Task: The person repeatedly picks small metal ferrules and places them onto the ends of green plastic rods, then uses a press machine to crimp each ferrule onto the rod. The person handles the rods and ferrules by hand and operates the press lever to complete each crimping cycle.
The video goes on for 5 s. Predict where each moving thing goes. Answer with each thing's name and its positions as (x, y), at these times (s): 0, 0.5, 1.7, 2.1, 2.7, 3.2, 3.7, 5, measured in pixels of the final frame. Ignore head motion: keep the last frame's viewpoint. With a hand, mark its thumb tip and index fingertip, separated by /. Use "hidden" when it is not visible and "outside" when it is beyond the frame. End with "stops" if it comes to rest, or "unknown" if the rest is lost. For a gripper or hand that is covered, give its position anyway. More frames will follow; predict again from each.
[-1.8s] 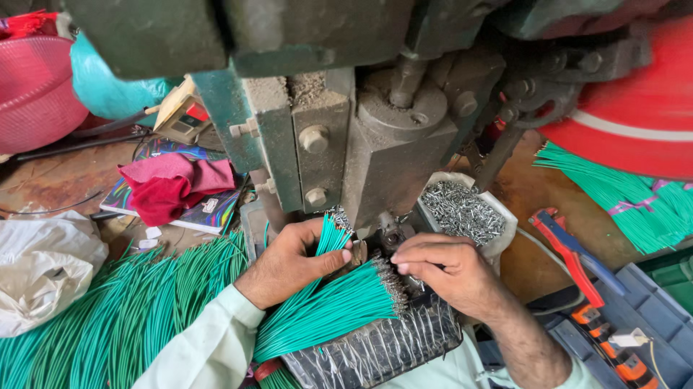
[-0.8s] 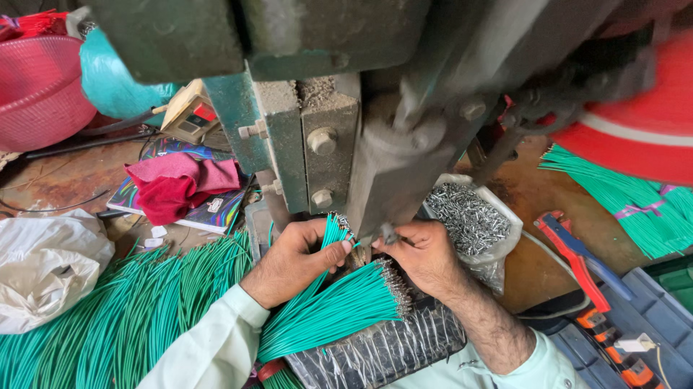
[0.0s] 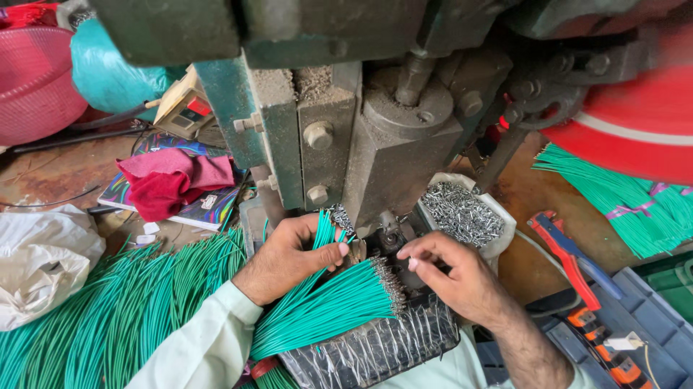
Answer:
right hand: (416, 267)/(412, 259) (373, 241)/(372, 240) (473, 215)/(468, 207) (429, 278)/(427, 273) (378, 241)/(374, 236) (373, 239)/(371, 238) (414, 263)/(411, 257) (400, 265)/(390, 255)

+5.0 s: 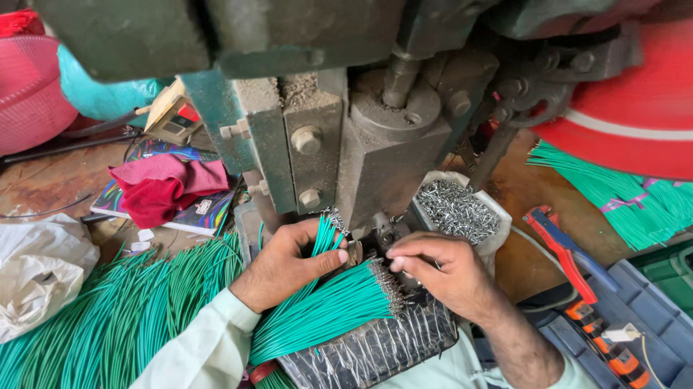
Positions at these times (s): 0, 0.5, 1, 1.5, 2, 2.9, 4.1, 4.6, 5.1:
small metal ferrule: hidden (383, 244) (360, 241) (368, 252) hidden hidden hidden hidden hidden
right hand: (396, 265)/(386, 255) (398, 240)/(389, 236) (368, 244)/(366, 242) (385, 256)/(376, 247) (412, 249)/(408, 244) (371, 249)/(370, 246) (406, 235)/(399, 231) (369, 241)/(371, 243) (369, 244)/(368, 241)

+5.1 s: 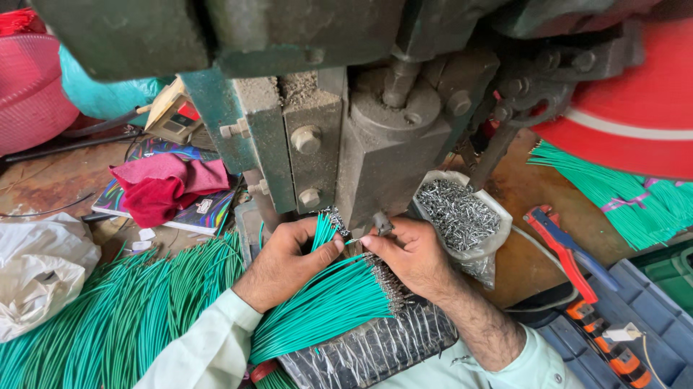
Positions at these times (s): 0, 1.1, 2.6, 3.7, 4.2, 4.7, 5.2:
right hand: (368, 243)/(367, 240) (376, 241)/(372, 236) (423, 259)/(419, 253) (369, 248)/(366, 244) (413, 252)/(407, 244) (379, 236)/(373, 232) (369, 238)/(367, 236)

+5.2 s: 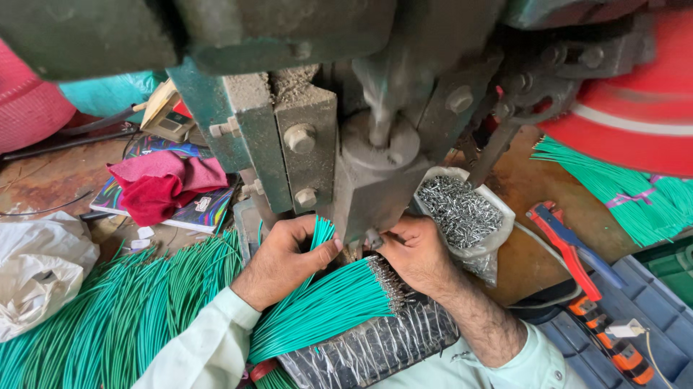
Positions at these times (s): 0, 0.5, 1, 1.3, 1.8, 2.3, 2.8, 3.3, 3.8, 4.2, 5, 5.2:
left hand: (340, 243)/(334, 252) (340, 247)/(341, 248) (338, 247)/(338, 251) (339, 246)/(340, 251) (344, 258)/(342, 249) (338, 248)/(339, 251) (338, 245)/(338, 249) (338, 245)/(336, 250) (337, 252)/(342, 250) (336, 250)/(337, 252) (341, 245)/(336, 255) (343, 251)/(340, 257)
right hand: (369, 237)/(367, 235) (409, 274)/(410, 262) (380, 238)/(373, 233) (368, 240)/(367, 239) (391, 269)/(383, 262) (421, 266)/(421, 263) (374, 238)/(371, 235) (369, 241)/(368, 240) (412, 271)/(410, 266) (374, 241)/(367, 236) (371, 242)/(367, 238) (375, 251)/(369, 245)

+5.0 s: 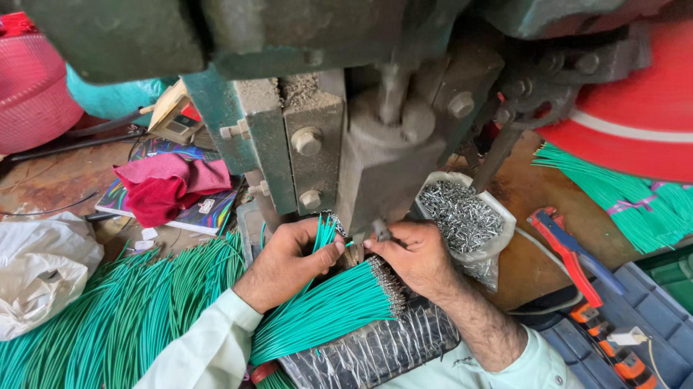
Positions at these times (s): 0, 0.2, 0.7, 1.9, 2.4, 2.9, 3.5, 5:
right hand: (372, 243)/(368, 239) (375, 253)/(369, 246) (422, 268)/(420, 264) (369, 240)/(367, 239) (368, 241)/(364, 237) (399, 248)/(392, 241) (471, 219)/(464, 213) (370, 244)/(369, 243)

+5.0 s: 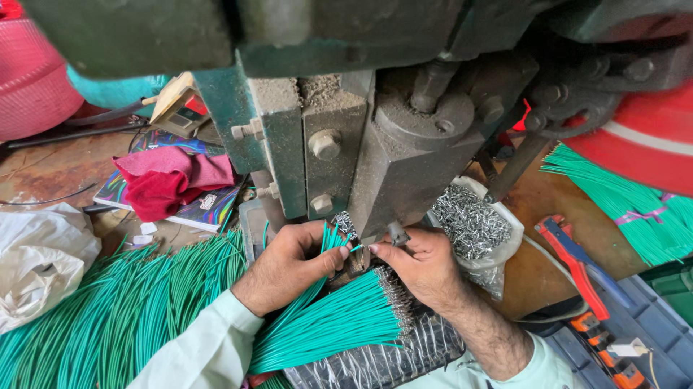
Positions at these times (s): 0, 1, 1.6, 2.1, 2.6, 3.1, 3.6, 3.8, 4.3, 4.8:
left hand: (346, 254)/(349, 254) (347, 259)/(347, 257) (343, 251)/(345, 256) (343, 251)/(347, 255) (339, 245)/(343, 254) (343, 252)/(343, 255) (348, 270)/(350, 256) (344, 264)/(350, 253) (345, 256)/(344, 258) (349, 250)/(351, 251)
right hand: (376, 249)/(376, 248) (435, 273)/(431, 264) (379, 245)/(374, 241) (375, 248)/(375, 248) (397, 249)/(389, 239) (380, 250)/(375, 242) (422, 265)/(411, 258) (422, 275)/(419, 265) (392, 246)/(387, 240) (376, 246)/(372, 242)

